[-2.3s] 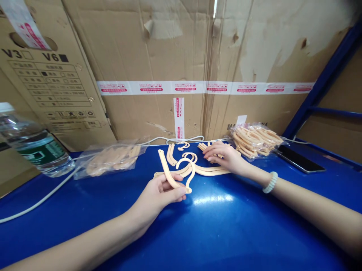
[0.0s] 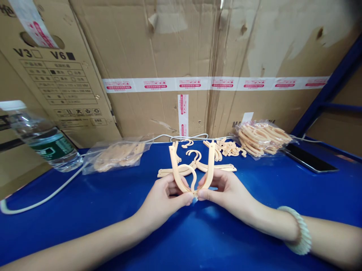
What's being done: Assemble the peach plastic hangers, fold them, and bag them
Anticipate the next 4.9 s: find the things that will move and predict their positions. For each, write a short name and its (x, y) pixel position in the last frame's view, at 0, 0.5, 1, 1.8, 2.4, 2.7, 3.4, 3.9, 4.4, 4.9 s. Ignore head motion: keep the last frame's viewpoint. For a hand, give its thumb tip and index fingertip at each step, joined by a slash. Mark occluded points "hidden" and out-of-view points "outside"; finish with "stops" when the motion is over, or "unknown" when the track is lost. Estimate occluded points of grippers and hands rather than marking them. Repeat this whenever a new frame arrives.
peach hanger arm with hook: (178, 178) (169, 168) (179, 181) (181, 177) stops
peach plastic hanger arm: (210, 170) (213, 170) (217, 179) (215, 173) (216, 172) (216, 172) (215, 173) stops
left hand: (197, 198)/(189, 188) (174, 166)/(168, 165) (169, 180)/(166, 180) (168, 175)/(166, 180) (168, 174)/(171, 172) (168, 175)/(173, 172) (169, 179)/(182, 171) (169, 177)/(183, 174) (167, 175)/(181, 174) (166, 175)/(181, 172)
right hand: (193, 200)/(200, 188) (226, 169)/(226, 166) (232, 175)/(235, 175) (231, 169)/(232, 167) (237, 168)/(231, 160) (233, 169)/(227, 162) (229, 168)/(221, 158) (226, 170)/(219, 166) (225, 168)/(219, 166) (224, 167)/(218, 165)

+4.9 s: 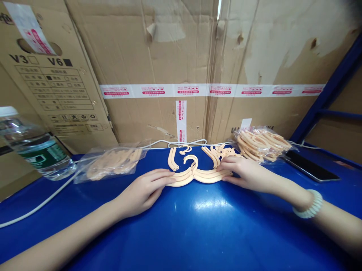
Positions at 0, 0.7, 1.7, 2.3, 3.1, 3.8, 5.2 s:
peach plastic hanger arm: (170, 160) (170, 160) (170, 160) (170, 160) (170, 160) (170, 163) (180, 190)
peach plastic hanger hook: (185, 146) (185, 146) (185, 146) (185, 146) (185, 146) (184, 149) (202, 178)
left hand: (163, 185)/(178, 182) (159, 175)/(167, 172) (151, 173)/(156, 174) (148, 172)/(157, 173) (156, 166)/(168, 165) (172, 169)/(173, 165) (186, 193)/(185, 172)
right hand: (223, 176)/(217, 174) (234, 165)/(237, 171) (236, 171)/(239, 176) (236, 171)/(239, 176) (233, 156)/(236, 163) (185, 153)/(184, 148) (204, 186)/(207, 182)

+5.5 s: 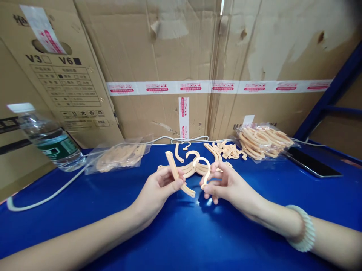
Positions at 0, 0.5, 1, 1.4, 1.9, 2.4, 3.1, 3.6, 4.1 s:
peach plastic hanger arm: (177, 177) (174, 182) (176, 186) (177, 189) (178, 186) (178, 182) (175, 179) (173, 178) (173, 176)
peach plastic hanger hook: (206, 167) (214, 175) (207, 168) (209, 169) (212, 173) (204, 178) (198, 171) stops
peach plastic hanger arm: (214, 151) (214, 151) (214, 151) (214, 151) (214, 151) (214, 151) (212, 149) (215, 149) (203, 160)
left hand: (187, 179)/(184, 175) (184, 182)/(179, 185) (187, 186)/(182, 190) (190, 191)/(184, 197) (189, 188)/(183, 188) (201, 205)/(188, 190) (199, 194)/(185, 184) (197, 194)/(183, 184) (196, 192)/(183, 181)
right hand: (200, 189)/(213, 174) (202, 186)/(205, 183) (201, 184)/(203, 186) (201, 185)/(206, 187) (199, 189)/(204, 188) (193, 201)/(200, 196) (217, 158)/(211, 163) (219, 145)/(213, 146) (211, 171)/(212, 156)

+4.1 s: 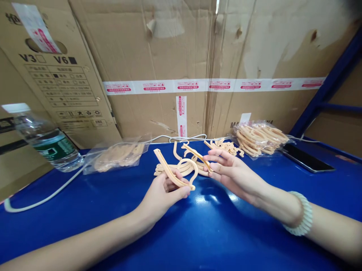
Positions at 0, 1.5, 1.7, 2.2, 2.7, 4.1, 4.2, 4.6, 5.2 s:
peach plastic hanger arm: (171, 174) (174, 176) (173, 177) (171, 177) (158, 160) (177, 178) stops
peach plastic hanger hook: (193, 167) (189, 180) (190, 177) (190, 170) (182, 145) (193, 155) stops
peach plastic hanger arm: (200, 157) (210, 166) (210, 168) (210, 168) (207, 169) (213, 177) stops
left hand: (194, 188)/(181, 178) (197, 195)/(188, 187) (196, 196)/(185, 189) (197, 196)/(185, 189) (172, 165)/(165, 160) (162, 173)/(164, 177) stops
right hand: (208, 167)/(209, 153) (197, 189)/(197, 178) (196, 192)/(199, 184) (194, 189)/(201, 184) (219, 169)/(219, 166) (227, 174)/(229, 175) (228, 172)/(230, 174) (229, 167)/(229, 168) (230, 167)/(232, 169)

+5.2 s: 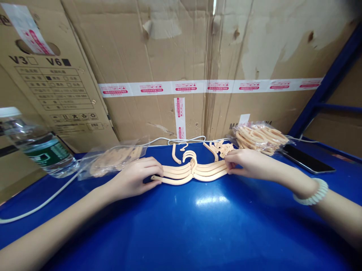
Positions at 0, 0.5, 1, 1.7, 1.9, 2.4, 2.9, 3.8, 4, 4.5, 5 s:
left hand: (160, 178)/(164, 180) (159, 176)/(162, 178) (161, 176)/(163, 179) (162, 176)/(164, 178) (162, 176)/(165, 178) (159, 178)/(160, 180) (152, 162)/(152, 163) (148, 164)/(159, 160) (153, 165)/(160, 161) (153, 164)/(160, 159) (176, 160)/(177, 159)
right hand: (231, 170)/(232, 172) (234, 171)/(238, 173) (231, 167)/(238, 170) (231, 170)/(240, 172) (234, 173)/(239, 174) (237, 176)/(244, 177) (236, 177)/(245, 176) (237, 177)/(245, 176) (237, 177)/(246, 177) (243, 164)/(253, 167) (198, 148)/(194, 145)

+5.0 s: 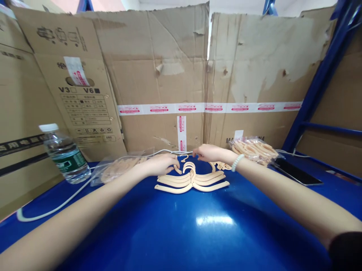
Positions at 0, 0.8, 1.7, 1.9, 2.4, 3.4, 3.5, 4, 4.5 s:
peach plastic hanger arm: (176, 168) (175, 163) (177, 184) (174, 182) (169, 190) (172, 199) (172, 198) (174, 199) (175, 196)
peach plastic hanger hook: (185, 157) (186, 154) (197, 169) (192, 171) (202, 176) (200, 178) (200, 178) (202, 183) (202, 183)
left hand: (177, 170)/(178, 169) (180, 166)/(179, 163) (187, 194)/(183, 173) (187, 195)/(182, 193) (185, 197)/(178, 201) (188, 202)/(185, 209) (188, 202)/(185, 209) (191, 206)/(185, 211) (193, 203)/(184, 198)
right hand: (197, 159)/(194, 157) (184, 157)/(183, 153) (207, 175)/(201, 173) (200, 183)/(200, 180) (197, 193)/(199, 190) (195, 197)/(197, 198) (195, 197)/(198, 199) (193, 200)/(201, 199) (193, 202)/(201, 201)

